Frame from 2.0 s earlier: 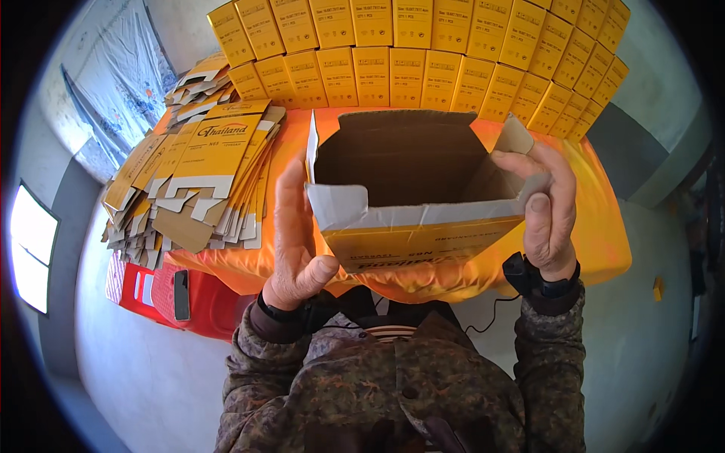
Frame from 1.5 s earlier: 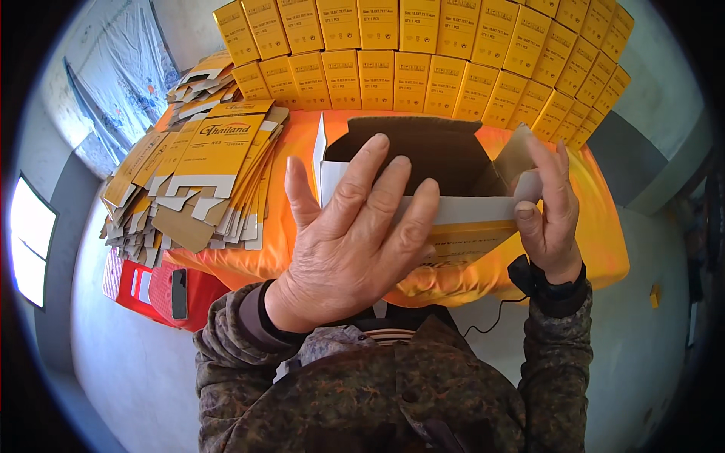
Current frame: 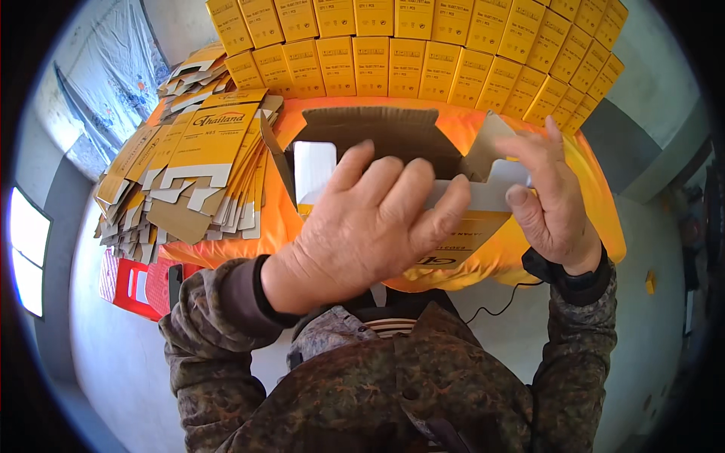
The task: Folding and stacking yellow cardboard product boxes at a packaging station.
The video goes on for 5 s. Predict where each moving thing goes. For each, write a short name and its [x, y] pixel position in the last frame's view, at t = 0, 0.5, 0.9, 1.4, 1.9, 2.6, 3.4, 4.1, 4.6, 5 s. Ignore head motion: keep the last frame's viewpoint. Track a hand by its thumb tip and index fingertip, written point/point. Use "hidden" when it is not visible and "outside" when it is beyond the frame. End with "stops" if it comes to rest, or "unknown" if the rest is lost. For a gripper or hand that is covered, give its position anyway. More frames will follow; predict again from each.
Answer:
yellow cardboard product box: [402, 187] [390, 202] [372, 197] [386, 187] [375, 181] [373, 192] [385, 193] stops
left hand: [430, 221]/[456, 188] [414, 245]/[437, 189] [439, 201]/[461, 163] [435, 236]/[429, 199] [406, 236]/[400, 207] [364, 244]/[363, 210] [312, 188]/[315, 148] [310, 183]/[320, 151] [310, 188]/[321, 152] [308, 191]/[319, 160]
right hand: [508, 189]/[504, 150] [488, 199]/[485, 154] [489, 160]/[469, 141] [490, 166]/[468, 152] [481, 175]/[468, 135] [469, 186]/[443, 173] [454, 172]/[433, 125] [433, 163]/[424, 142] [425, 167]/[421, 147] [419, 165]/[425, 147]

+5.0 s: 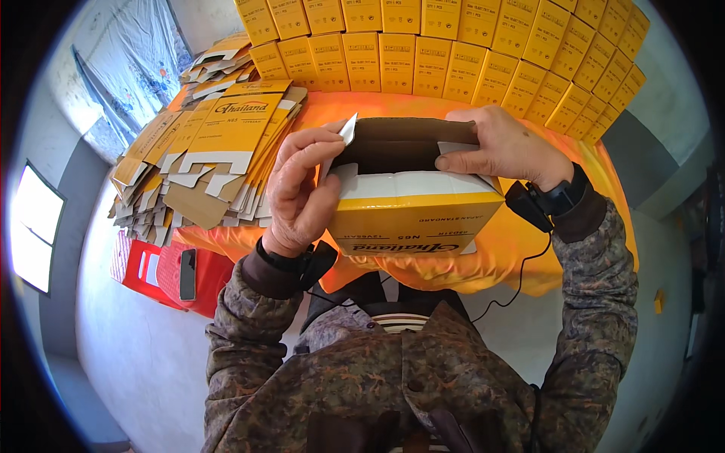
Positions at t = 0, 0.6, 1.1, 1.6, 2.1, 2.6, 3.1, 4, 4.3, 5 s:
yellow cardboard product box: [410, 190] [414, 186] [414, 197] [415, 196] [412, 193] [413, 195] [409, 198] [415, 203] [414, 203] [408, 209]
left hand: [328, 183]/[341, 153] [334, 178]/[356, 161] [356, 163]/[367, 134] [376, 173]/[377, 137] [372, 173]/[363, 145] [400, 218]/[398, 184] [395, 219]/[388, 192] [394, 213]/[391, 173] [374, 200]/[351, 133] [377, 244]/[344, 139]
right hand: [440, 164]/[448, 146] [438, 129]/[440, 146] [459, 176]/[432, 153] [445, 174]/[426, 142] [434, 171]/[419, 147] [437, 168]/[430, 147] [429, 181]/[439, 167] [444, 163]/[446, 158] [446, 167]/[442, 152] [431, 194]/[427, 163]

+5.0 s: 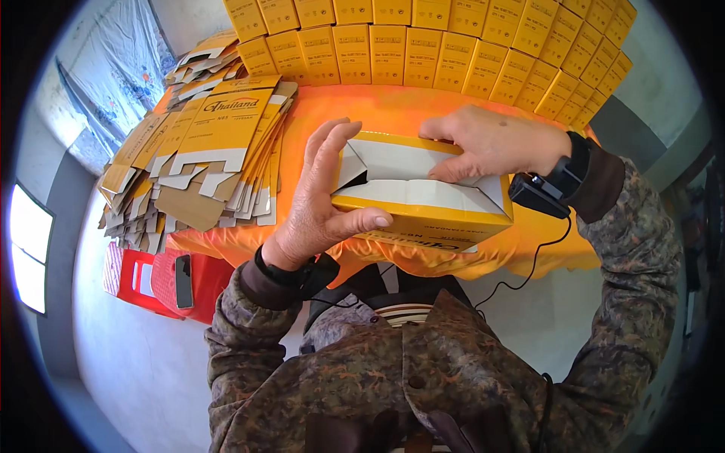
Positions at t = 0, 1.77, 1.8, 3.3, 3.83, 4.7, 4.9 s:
yellow cardboard product box: [419, 195] [427, 196] [426, 194] [478, 74] [455, 74] [441, 109] [447, 108]
left hand: [393, 230]/[351, 127] [420, 249]/[391, 180] [418, 250]/[391, 182] [396, 108]/[390, 103] [373, 114]/[387, 90] [368, 116]/[357, 79] [375, 125]/[369, 81]
right hand: [441, 178]/[433, 149] [429, 185]/[412, 155] [429, 184]/[412, 154] [522, 115]/[495, 100] [476, 140]/[483, 114] [509, 85]/[496, 70] [506, 73]/[486, 70]

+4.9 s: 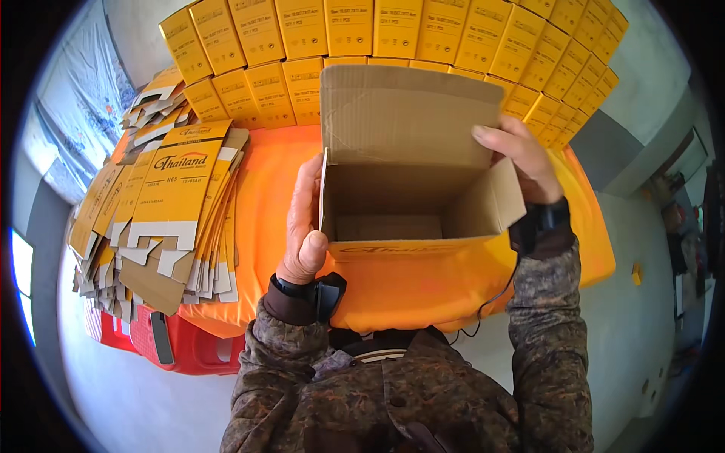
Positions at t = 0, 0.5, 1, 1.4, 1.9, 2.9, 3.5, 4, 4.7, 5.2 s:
yellow cardboard product box: [413, 187] [413, 195] [421, 200] [412, 196] [406, 197] [414, 196] [420, 189] [400, 138] outside outside
left hand: [324, 232]/[318, 152] [329, 204]/[340, 160] [340, 178]/[329, 143] [329, 187]/[333, 146] [327, 192]/[333, 156] [355, 236]/[340, 191] [365, 229]/[326, 150] [348, 223]/[300, 146] outside outside
right hand: [488, 130]/[462, 121] [484, 168]/[468, 135] [506, 193]/[483, 165] [495, 191]/[478, 170] [492, 205]/[481, 196] [487, 226]/[478, 209] [471, 210]/[483, 178] [523, 172]/[512, 150] [443, 184]/[438, 192] [425, 207]/[421, 211]

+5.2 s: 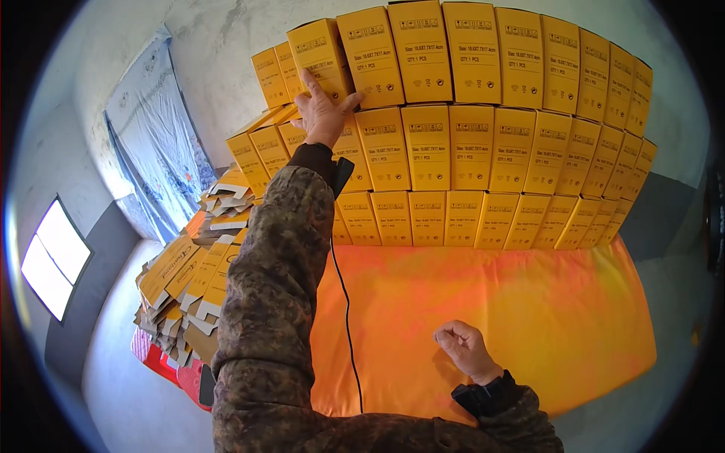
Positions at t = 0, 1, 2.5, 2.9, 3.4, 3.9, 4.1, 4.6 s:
yellow cardboard product box: [321, 59] hidden hidden [319, 90] stops
yellow cardboard product box: [221, 272] [221, 272] [232, 287] [216, 287] [235, 317] [342, 392] [369, 371] [377, 331]
left hand: [359, 96]/[300, 73] [334, 240]/[313, 211] [239, 396]/[238, 391] [236, 404]/[236, 401] [239, 401]/[236, 396] [278, 313]/[268, 268] [321, 328]/[331, 302] [323, 316]/[318, 287]
right hand: [439, 336]/[437, 338] [448, 329]/[447, 333] [287, 245]/[291, 245] [267, 247]/[269, 249] [307, 289]/[295, 286] [467, 356]/[451, 346] [508, 347]/[483, 348] [498, 332]/[491, 307]

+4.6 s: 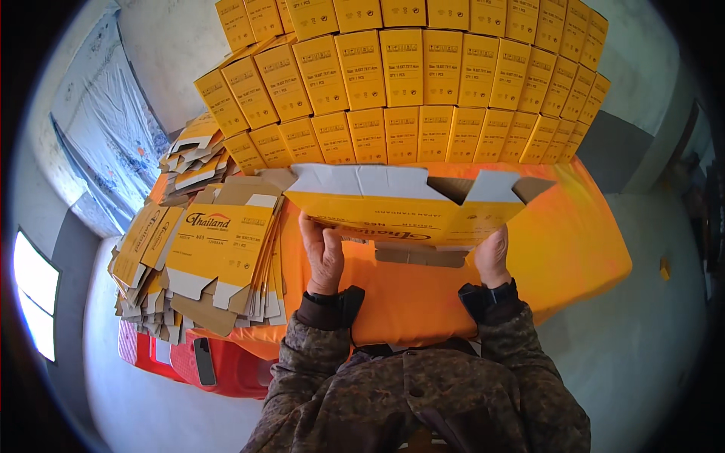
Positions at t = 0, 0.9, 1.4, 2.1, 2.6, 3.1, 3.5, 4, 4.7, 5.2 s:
yellow cardboard product box: [402, 210] [380, 256] [420, 205] [419, 198] [414, 190] [366, 171] [361, 173] [421, 189] [420, 193] [416, 186]
left hand: [328, 225]/[315, 200] [354, 241]/[358, 213] [356, 270]/[348, 224] [349, 243]/[359, 222] [356, 242]/[345, 202] [319, 231]/[344, 212] [311, 234]/[339, 210] [362, 257]/[363, 216] [367, 261]/[371, 225] [365, 255]/[362, 213]
right hand: [495, 221]/[481, 203] [440, 322]/[465, 262] [486, 227]/[492, 189] [470, 210]/[470, 195] [487, 200]/[464, 193] [496, 200]/[462, 183] [480, 207]/[456, 189] [482, 207]/[467, 196] [490, 206]/[475, 196] [482, 204]/[469, 194]

